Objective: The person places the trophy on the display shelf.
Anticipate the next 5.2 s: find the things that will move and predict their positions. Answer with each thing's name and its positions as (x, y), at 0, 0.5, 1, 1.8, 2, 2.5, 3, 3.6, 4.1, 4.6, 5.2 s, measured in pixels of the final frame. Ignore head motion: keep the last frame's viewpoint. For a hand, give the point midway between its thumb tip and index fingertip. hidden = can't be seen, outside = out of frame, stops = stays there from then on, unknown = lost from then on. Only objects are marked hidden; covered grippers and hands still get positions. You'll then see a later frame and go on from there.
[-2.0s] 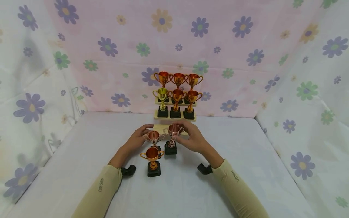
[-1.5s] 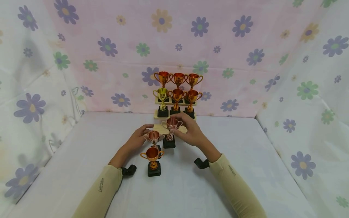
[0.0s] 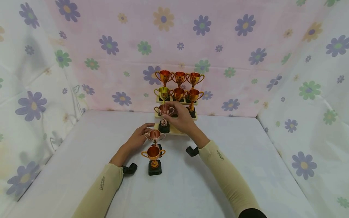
orange-gold trophy with black base: (154, 161) (154, 161) (154, 161) (154, 161) (154, 161) (154, 161) (154, 161) (154, 161) (155, 162) (162, 154) (169, 145)
right hand: (161, 110) (160, 109) (161, 110) (170, 116) (171, 118) (164, 133) (152, 148) (147, 154) (148, 155) (154, 147) (162, 137)

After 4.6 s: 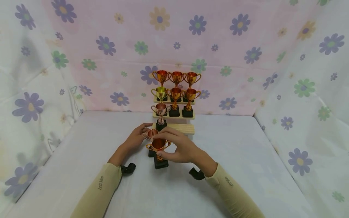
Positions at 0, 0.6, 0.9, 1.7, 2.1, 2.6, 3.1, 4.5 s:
orange-gold trophy with black base: (160, 153) (166, 145) (171, 138) (177, 126) (176, 123) (177, 120) (176, 119) (176, 117)
right hand: (152, 146) (159, 136) (165, 129) (174, 117) (173, 114) (173, 111) (173, 110) (179, 109)

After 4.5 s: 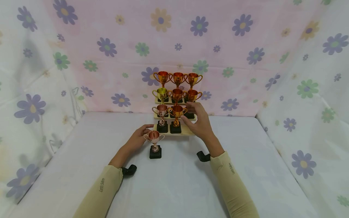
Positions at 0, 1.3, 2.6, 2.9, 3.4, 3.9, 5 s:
rose-gold trophy with black base: (155, 145) (155, 145) (154, 144) (155, 144) (157, 143) (160, 141) (184, 129)
right hand: (180, 110) (153, 130) (147, 139) (147, 140) (149, 138) (154, 136) (178, 121)

